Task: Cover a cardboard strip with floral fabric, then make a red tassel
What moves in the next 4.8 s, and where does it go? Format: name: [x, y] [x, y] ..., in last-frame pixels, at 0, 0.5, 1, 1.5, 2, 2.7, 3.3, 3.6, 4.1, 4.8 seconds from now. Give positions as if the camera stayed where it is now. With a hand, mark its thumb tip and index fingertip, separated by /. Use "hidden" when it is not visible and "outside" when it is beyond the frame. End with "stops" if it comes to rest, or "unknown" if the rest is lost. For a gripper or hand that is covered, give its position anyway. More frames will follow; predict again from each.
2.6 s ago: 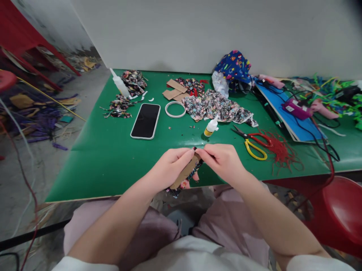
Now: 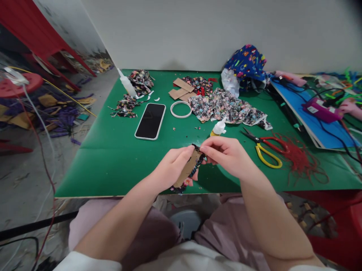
floral fabric-covered cardboard strip: [188, 169] [190, 166] [192, 164] [197, 164] [202, 183] [202, 182] [200, 169] [194, 169] [193, 168] [195, 172]
left hand: [195, 146]/[200, 162] [194, 144]/[199, 160] [194, 147]/[197, 161] [194, 163]/[197, 173] [201, 186]/[206, 183] [201, 186]/[198, 187] [199, 162]/[203, 178] [196, 156]/[201, 173] [194, 152]/[200, 168] [202, 183]/[195, 174]
right hand: [201, 150]/[201, 155] [204, 147]/[201, 151] [200, 148]/[202, 154] [206, 162]/[202, 164] [211, 185]/[204, 183] [209, 188]/[204, 185] [213, 150]/[205, 157] [207, 156]/[209, 161] [200, 157]/[206, 161] [203, 173]/[199, 168]

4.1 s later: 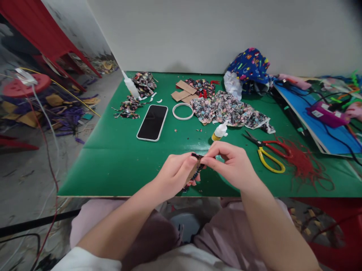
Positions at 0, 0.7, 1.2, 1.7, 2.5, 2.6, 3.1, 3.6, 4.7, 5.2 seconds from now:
floral fabric-covered cardboard strip: [194, 171] [196, 176] [196, 184] [200, 182] [186, 148] [187, 152] [196, 164] [206, 136] [200, 140] [196, 139]
left hand: [195, 155]/[200, 171] [202, 187]/[195, 177] [212, 205]/[196, 183] [209, 192]/[201, 181] [183, 141]/[175, 120] [184, 145]/[174, 118] [195, 160]/[203, 138] [180, 141]/[179, 140] [161, 131]/[156, 114] [162, 130]/[170, 129]
right hand: [201, 160]/[207, 164] [203, 177]/[199, 171] [206, 186]/[201, 181] [207, 184]/[204, 180] [196, 182]/[198, 165] [206, 169]/[207, 146] [206, 152]/[206, 151] [228, 133]/[230, 132] [218, 137]/[222, 135] [215, 142]/[216, 139]

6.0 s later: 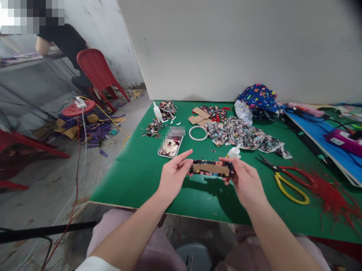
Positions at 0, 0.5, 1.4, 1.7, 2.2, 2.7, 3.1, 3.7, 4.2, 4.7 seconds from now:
floral fabric-covered cardboard strip: [210, 169] [212, 168] [209, 171] [211, 172] [212, 175] [208, 174] [210, 176] [210, 172] [209, 175] [210, 172]
left hand: [193, 160]/[192, 151] [191, 160]/[200, 165] [185, 163]/[190, 180] [188, 162]/[188, 180] [189, 167]/[190, 187] [181, 162]/[188, 182] [188, 167]/[186, 187] [188, 161]/[183, 179] [189, 168]/[186, 188] [190, 160]/[191, 179]
right hand: [232, 158]/[220, 159] [235, 158]/[223, 166] [234, 165]/[231, 188] [241, 165]/[230, 187] [238, 166]/[239, 188] [233, 163]/[235, 186] [234, 168]/[238, 189] [240, 163]/[229, 184] [229, 167]/[234, 185] [232, 161]/[230, 182]

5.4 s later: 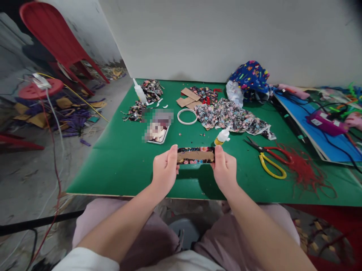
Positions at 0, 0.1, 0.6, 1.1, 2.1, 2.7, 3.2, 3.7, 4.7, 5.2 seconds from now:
floral fabric-covered cardboard strip: [196, 156] [195, 155] [196, 153] [197, 153] [207, 146] [204, 148] [199, 153] [198, 153] stops
left hand: [175, 146]/[172, 165] [175, 146]/[173, 166] [172, 144]/[179, 163] [174, 147]/[178, 170] [178, 146]/[185, 152] [192, 157]/[183, 164] [180, 145]/[186, 143] [177, 144]/[184, 145] [178, 146]/[179, 168] [177, 146]/[177, 166]
right hand: [217, 147]/[215, 167] [216, 148]/[215, 168] [218, 144]/[217, 165] [220, 144]/[216, 166] [232, 139]/[228, 160] [228, 142]/[224, 163] [220, 145]/[219, 167] [225, 146]/[216, 167] [217, 145]/[222, 165] [224, 145]/[216, 166]

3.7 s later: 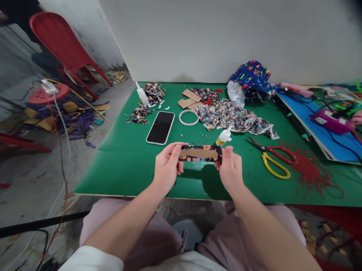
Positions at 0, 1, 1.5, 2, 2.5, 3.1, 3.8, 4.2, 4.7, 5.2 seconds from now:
floral fabric-covered cardboard strip: [200, 154] [199, 157] [199, 156] [196, 155] [197, 155] [215, 164] [209, 154] [209, 160] [186, 140] [184, 136]
small glue bottle with yellow label: [223, 138] [223, 138] [223, 138] [223, 138] [223, 138] [223, 138] [223, 138] [223, 138] [223, 138] [224, 128]
left hand: [179, 144]/[185, 146] [179, 147]/[181, 169] [179, 146]/[179, 166] [175, 145]/[178, 165] [179, 148]/[182, 167] [214, 180]/[214, 189] [207, 169]/[205, 178] [206, 173]/[204, 182] [184, 147]/[186, 139] [182, 141]/[182, 130]
right hand: [226, 146]/[218, 167] [219, 145]/[224, 165] [225, 145]/[218, 166] [217, 148]/[213, 170] [214, 147]/[215, 167] [231, 139]/[231, 161] [199, 162]/[203, 170] [222, 142]/[219, 149] [243, 132]/[241, 127] [221, 130]/[221, 126]

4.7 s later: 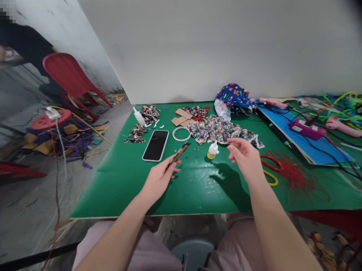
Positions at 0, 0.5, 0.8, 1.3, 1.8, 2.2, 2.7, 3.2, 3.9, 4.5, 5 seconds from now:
floral fabric-covered cardboard strip: [177, 157] [178, 152] [178, 152] [184, 158] [144, 137] [147, 138] [171, 149] [182, 147] stops
small glue bottle with yellow label: [213, 151] [211, 143] [182, 119] [167, 119] stops
left hand: [176, 163]/[179, 155] [175, 156]/[175, 147] [178, 158]/[175, 148] [181, 164]/[181, 153] [146, 144]/[139, 133] [148, 145]/[142, 134] [171, 152]/[169, 143] [178, 152]/[180, 143] [162, 152]/[165, 143] [134, 150]/[139, 142] [130, 150]/[137, 144]
right hand: [226, 146]/[225, 141] [208, 144]/[210, 140] [180, 122]/[182, 119] [165, 124]/[168, 116] [169, 157]/[167, 151] [195, 152]/[191, 147] [201, 154]/[195, 149] [198, 157]/[192, 148] [199, 156]/[197, 149] [191, 155]/[188, 152] [162, 172]/[158, 170]

